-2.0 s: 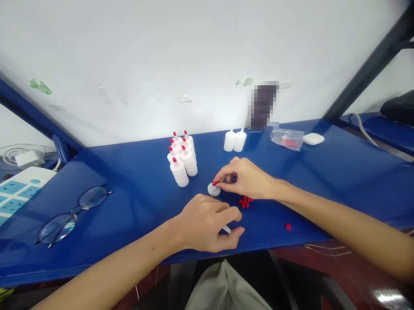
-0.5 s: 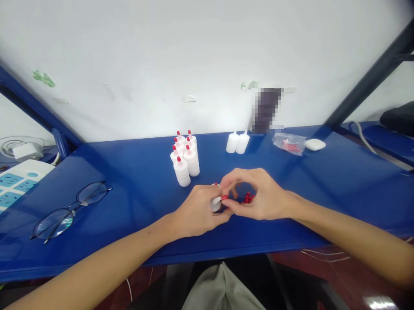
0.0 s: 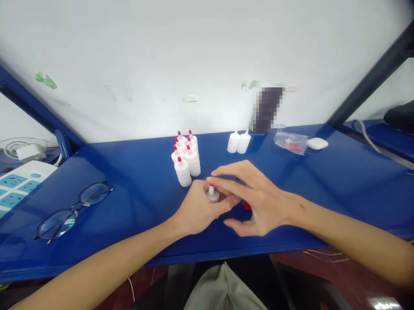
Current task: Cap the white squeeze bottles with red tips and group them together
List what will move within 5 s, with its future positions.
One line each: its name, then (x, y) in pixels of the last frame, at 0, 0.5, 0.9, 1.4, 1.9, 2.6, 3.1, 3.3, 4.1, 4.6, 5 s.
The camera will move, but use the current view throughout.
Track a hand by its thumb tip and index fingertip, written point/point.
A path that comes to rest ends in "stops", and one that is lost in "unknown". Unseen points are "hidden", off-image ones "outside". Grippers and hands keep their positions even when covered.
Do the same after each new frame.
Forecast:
white nozzle cap: (213, 195) (212, 191) (216, 202) (231, 178) (217, 187) stops
white nozzle cap: hidden hidden hidden (220, 210) (219, 206) (221, 211) (223, 221) (219, 218) (206, 204) (209, 204) (213, 188)
small red tip: (223, 196) (220, 194) (218, 192) (245, 167) (217, 182) stops
small red tip: hidden hidden hidden hidden hidden hidden hidden hidden (226, 195) (224, 194) (228, 182)
left hand: (234, 201)/(226, 208) (234, 191)/(221, 209) (234, 209)/(228, 214) (246, 223)/(236, 222) (245, 214)/(237, 215) (229, 215)/(230, 217) (242, 224)/(240, 234) (227, 210)/(222, 235) (216, 205)/(217, 211) (218, 202)/(219, 212) (219, 192)/(219, 199)
right hand: (226, 215)/(208, 186) (219, 206)/(205, 184) (225, 201)/(215, 191) (239, 173)/(240, 172) (235, 190)/(234, 190) (238, 181)/(237, 181) (239, 175)/(232, 168) (237, 180)/(232, 171) (226, 204)/(224, 198) (223, 199)/(224, 199) (222, 192)/(231, 202)

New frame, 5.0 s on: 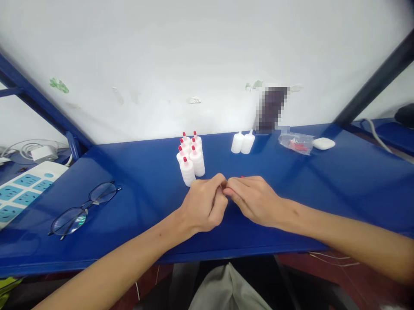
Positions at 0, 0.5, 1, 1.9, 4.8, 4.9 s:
white nozzle cap: (218, 188) (224, 170) (221, 176) (203, 167) stops
small red tip: (233, 181) (238, 168) (233, 171) (202, 161) stops
left hand: (224, 192)/(224, 199) (221, 228)/(223, 231) (240, 225)/(244, 226) (234, 206)/(234, 212) outside (270, 240)/(251, 247)
right hand: (227, 191)/(236, 202) (236, 172)/(238, 171) (232, 177)/(230, 173) (243, 176)/(249, 173) (221, 182)/(209, 181) (224, 176)/(213, 178)

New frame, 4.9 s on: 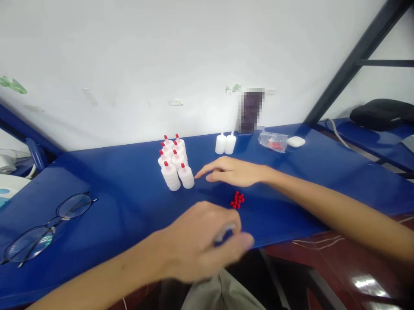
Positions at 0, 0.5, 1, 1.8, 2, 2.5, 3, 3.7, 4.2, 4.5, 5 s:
bottle-shaped stack of white nozzle caps: (230, 144) (230, 144) (227, 164) (219, 176) (213, 181) (207, 184) (213, 200) (207, 190) (204, 193) (200, 194) (209, 200)
white nozzle cap: hidden hidden hidden hidden hidden (213, 178) (218, 198) (213, 185) (211, 188) (207, 189) (219, 168)
left hand: (248, 241)/(233, 250) (214, 187)/(214, 204) (220, 192)/(220, 193) (223, 194)/(213, 163) (225, 194)/(212, 161) (219, 188)/(218, 173) (219, 208)/(217, 200) (216, 194)/(213, 190) (215, 195)/(211, 193) (215, 191)/(209, 195) (225, 202)/(215, 202)
right hand: (207, 180)/(196, 183) (232, 144)/(231, 131) (225, 172)/(225, 166) (214, 190)/(216, 176) (210, 189)/(211, 183) (221, 184)/(237, 186) (238, 195)/(238, 194) (223, 177)/(225, 166) (216, 180)/(225, 187) (213, 186)/(223, 191) (225, 154)/(237, 168)

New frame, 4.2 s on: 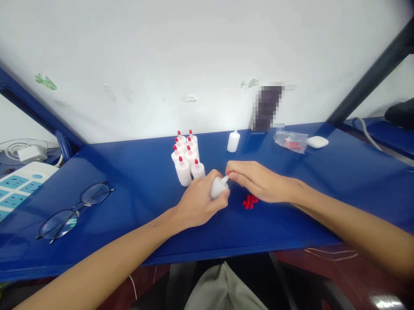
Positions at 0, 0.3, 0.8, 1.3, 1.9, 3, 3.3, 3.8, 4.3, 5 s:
bottle-shaped stack of white nozzle caps: (218, 188) (215, 187) (223, 194) (222, 210) (222, 208) (219, 191) (229, 194) (227, 192) (221, 191) (217, 189)
white nozzle cap: (223, 183) (219, 185) (233, 163) (194, 160) (195, 161) stops
white nozzle cap: hidden hidden (227, 192) (226, 209) (226, 208) (222, 189) (231, 194) (231, 193) (226, 193) (222, 192)
left hand: (227, 190)/(222, 188) (227, 186)/(220, 191) (238, 198)/(227, 198) (239, 215)/(221, 221) (238, 214)/(221, 219) (233, 192)/(218, 197) (240, 198)/(223, 200) (240, 198)/(223, 199) (237, 196)/(223, 196) (233, 189)/(225, 192)
right hand: (229, 175)/(238, 184) (226, 181)/(236, 187) (242, 148)/(253, 164) (197, 153)/(216, 156) (199, 157)/(206, 156) (256, 198)/(246, 188) (258, 206)/(249, 193) (250, 188)/(248, 186) (239, 196)/(235, 188) (228, 189)/(229, 191)

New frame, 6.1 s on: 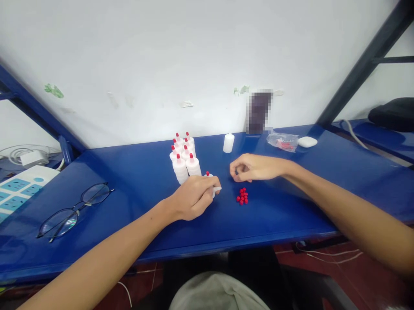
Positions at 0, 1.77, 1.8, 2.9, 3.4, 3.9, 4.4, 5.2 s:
bottle-shaped stack of white nozzle caps: (214, 190) hidden hidden (210, 192) (212, 192) (218, 198) (214, 191) (208, 194)
white nozzle cap: (215, 189) hidden hidden (211, 191) (214, 187) (207, 173) stops
white nozzle cap: hidden hidden hidden hidden hidden (218, 198) (215, 188) (208, 190)
small red tip: hidden (233, 181) (232, 179) (220, 181) (221, 178) (209, 166) stops
left hand: (214, 190)/(217, 198) (287, 284)/(256, 286) (287, 284)/(256, 286) (221, 188)/(217, 196) (230, 193)/(225, 189) (214, 202)/(216, 210) (216, 178)/(216, 200) (210, 174)/(211, 198)
right hand: (234, 181)/(237, 183) (234, 188)/(235, 185) (233, 187)/(233, 184) (224, 184)/(218, 184) (225, 180)/(220, 180) (212, 169)/(208, 171) (223, 177)/(219, 169) (212, 187)/(219, 193)

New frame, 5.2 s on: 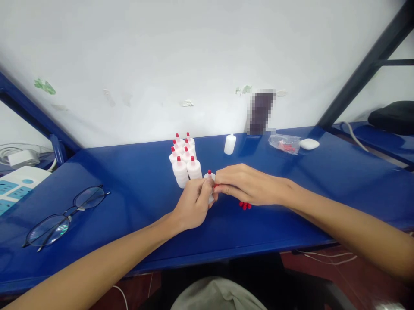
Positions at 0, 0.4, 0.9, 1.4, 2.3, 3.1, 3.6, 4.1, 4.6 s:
bottle-shaped stack of white nozzle caps: (212, 198) (209, 200) (227, 205) (222, 198) (224, 197) (215, 197) (212, 196) (209, 196) hidden
white nozzle cap: (212, 195) (222, 181) (208, 174) stops
white nozzle cap: hidden (210, 200) (227, 205) (223, 197) (225, 197) (216, 195) (218, 181) (221, 165) (208, 168)
small red tip: hidden hidden hidden hidden (240, 188) (222, 184) (228, 172) (235, 158) (213, 159)
left hand: (213, 178)/(214, 202) (215, 171)/(223, 195) (226, 203)/(227, 219) (221, 191)/(220, 209) (222, 192)/(221, 211) (218, 182)/(219, 201) (223, 189)/(215, 204) (212, 178)/(221, 194) (221, 185)/(220, 209)
right hand: (216, 192)/(223, 198) (226, 168)/(236, 178) (212, 168)/(218, 171) (252, 217)/(241, 197) (248, 193)/(244, 194) (224, 193)/(222, 187) (223, 200)/(218, 197) (229, 170)/(233, 162) (218, 166)/(215, 164)

